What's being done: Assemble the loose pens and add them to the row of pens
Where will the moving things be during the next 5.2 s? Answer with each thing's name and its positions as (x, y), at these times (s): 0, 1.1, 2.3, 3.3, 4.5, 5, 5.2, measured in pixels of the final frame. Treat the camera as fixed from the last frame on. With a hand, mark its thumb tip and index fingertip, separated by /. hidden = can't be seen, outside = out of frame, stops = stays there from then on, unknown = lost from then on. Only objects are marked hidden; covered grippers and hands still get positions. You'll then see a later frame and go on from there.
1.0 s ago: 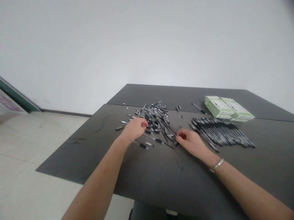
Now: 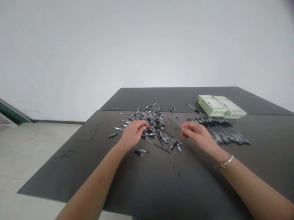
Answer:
clear pen barrel with black grip: (148, 126) (150, 127) (155, 133) (155, 131) (157, 133) stops
thin black ink refill: (175, 124) (174, 128) (171, 136) hidden hidden hidden hidden
small silver pen tip: hidden (170, 145) (170, 145) (170, 148) (172, 135) stops
left hand: (144, 127)/(147, 126) (141, 128)/(146, 126) (148, 133)/(152, 132) stops
right hand: (181, 130)/(181, 130) (185, 127)/(185, 129) (173, 139)/(173, 136) (173, 147)/(170, 147) (175, 139)/(173, 136) (175, 137)/(173, 133) (175, 137)/(173, 133)

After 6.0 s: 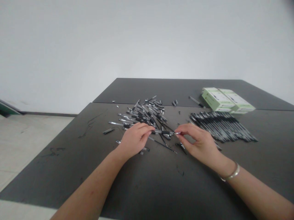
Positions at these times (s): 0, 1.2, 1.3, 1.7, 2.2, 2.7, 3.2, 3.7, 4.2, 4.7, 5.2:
clear pen barrel with black grip: (159, 132) (159, 133) (159, 133) (159, 133) (159, 133) (159, 133) (159, 133) (159, 134) (159, 134) (158, 132) (153, 124)
small silver pen tip: (177, 133) (175, 134) (175, 134) (174, 135) (173, 135) (174, 135) (175, 134) (174, 136) (173, 137) (174, 135) (168, 122)
left hand: (150, 132)/(156, 130) (150, 133)/(156, 131) (151, 133)/(156, 131) (151, 133)/(156, 131) (151, 133)/(156, 131) (150, 133)/(156, 131) (151, 133)/(156, 132) (151, 134)/(157, 133) (150, 133)/(156, 132) (150, 131)/(155, 130) (144, 126)/(148, 124)
right hand: (181, 136)/(176, 134) (179, 136)/(176, 136) (179, 137)/(175, 136) (178, 137)/(174, 136) (176, 136)/(175, 140) (176, 137)/(176, 141) (176, 138)/(174, 140) (176, 139)/(173, 137) (174, 138)/(177, 147) (174, 135)/(176, 144) (168, 138)/(165, 136)

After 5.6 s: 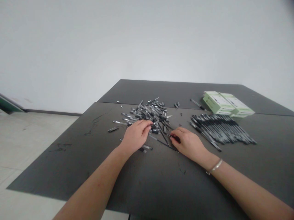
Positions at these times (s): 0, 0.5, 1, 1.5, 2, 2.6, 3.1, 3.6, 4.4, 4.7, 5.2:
clear pen barrel with black grip: (156, 123) (158, 123) (162, 127) (162, 129) (163, 131) (165, 132) (168, 132) (193, 130) (196, 130) (198, 130) hidden
small silver pen tip: (169, 117) (171, 114) (177, 126) hidden hidden hidden hidden hidden hidden hidden hidden
clear pen cap with black clip: (174, 137) (180, 129) (185, 129) (180, 129) (178, 131) (179, 131) (184, 128) (202, 115) hidden hidden hidden
left hand: (150, 127)/(153, 124) (153, 129)/(155, 127) (153, 129)/(156, 129) (153, 129)/(157, 131) (155, 131)/(158, 133) (156, 133)/(159, 134) (159, 136)/(164, 133) (153, 129)/(156, 131) (145, 123)/(147, 124) (139, 123)/(142, 122) (143, 130)/(147, 129)
right hand: (173, 138)/(171, 137) (181, 132)/(179, 130) (186, 131)/(182, 128) (186, 132)/(181, 128) (180, 134)/(176, 130) (179, 133)/(175, 131) (179, 132)/(176, 127) (197, 116)/(194, 121) (194, 130)/(194, 127) (195, 129)/(196, 127) (181, 133)/(180, 130)

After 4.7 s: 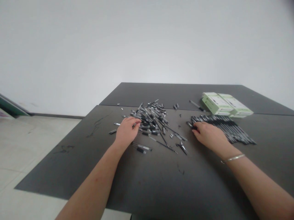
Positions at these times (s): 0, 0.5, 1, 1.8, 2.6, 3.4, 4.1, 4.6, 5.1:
clear pen barrel with black grip: (145, 133) (145, 133) (147, 134) (145, 133) (149, 126) (152, 126) (152, 127) (152, 129) (158, 136)
thin black ink refill: hidden hidden hidden (165, 133) (170, 138) (177, 150) (180, 152) (184, 154) (192, 161)
left hand: (139, 124)/(141, 123) (143, 131)/(147, 131) (144, 133)/(147, 133) (145, 135)/(148, 134) (147, 128)/(151, 127) (147, 127)/(151, 126) (145, 127)/(151, 126) (146, 127)/(151, 125) (154, 134)/(160, 133)
right hand: (194, 130)/(195, 128) (180, 134)/(179, 132) (179, 136)/(178, 135) (166, 136)/(168, 138) (172, 146)/(171, 142) (176, 151)/(172, 148) (176, 152)/(172, 151) (177, 150)/(171, 153) (173, 146)/(168, 150)

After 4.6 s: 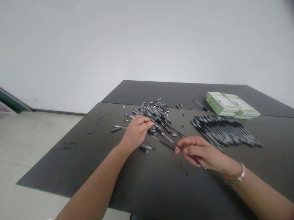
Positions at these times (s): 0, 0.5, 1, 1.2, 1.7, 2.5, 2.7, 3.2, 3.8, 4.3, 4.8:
clear pen barrel with black grip: (156, 128) (163, 135) (163, 135) (163, 135) (164, 139) (162, 135) (160, 131) (158, 128) (159, 128) (161, 131) (162, 132)
thin black ink refill: (189, 155) (198, 163) (199, 163) (199, 163) (197, 162) (187, 147) (180, 134) hidden hidden hidden hidden
small silver pen tip: (175, 135) (175, 135) (175, 135) (175, 135) (175, 135) (175, 135) (175, 135) (175, 135) (178, 134) (181, 132) (179, 131)
left hand: (150, 126)/(155, 124) (158, 133)/(164, 132) (157, 133)/(164, 132) (157, 133)/(164, 133) (160, 137)/(166, 136) (158, 135)/(163, 133) (156, 132)/(160, 130) (155, 131)/(159, 128) (157, 133)/(160, 130) (158, 135)/(161, 132) (159, 135)/(163, 133)
right hand: (182, 151)/(176, 154) (177, 146)/(172, 150) (178, 146)/(171, 149) (178, 146)/(171, 150) (177, 140)/(171, 139) (183, 130)/(180, 137) (188, 126)/(188, 131) (175, 136)/(173, 134) (180, 136)/(178, 138) (181, 131)/(182, 134) (182, 131)/(180, 129)

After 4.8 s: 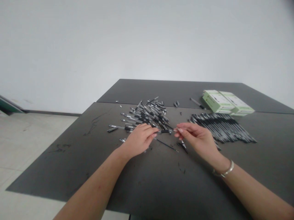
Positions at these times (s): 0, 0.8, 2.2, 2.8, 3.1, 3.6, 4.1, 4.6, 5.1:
clear pen barrel with black grip: (159, 131) (160, 132) (161, 135) stops
small silver pen tip: (175, 130) (175, 131) (173, 137) stops
right hand: (179, 130)/(177, 128) (178, 133)/(176, 130) (174, 136)/(176, 145) (173, 137)/(176, 147) (173, 140)/(173, 140) (173, 138)/(174, 147) (174, 138)/(176, 149) (174, 139)/(174, 145) (173, 138)/(176, 147)

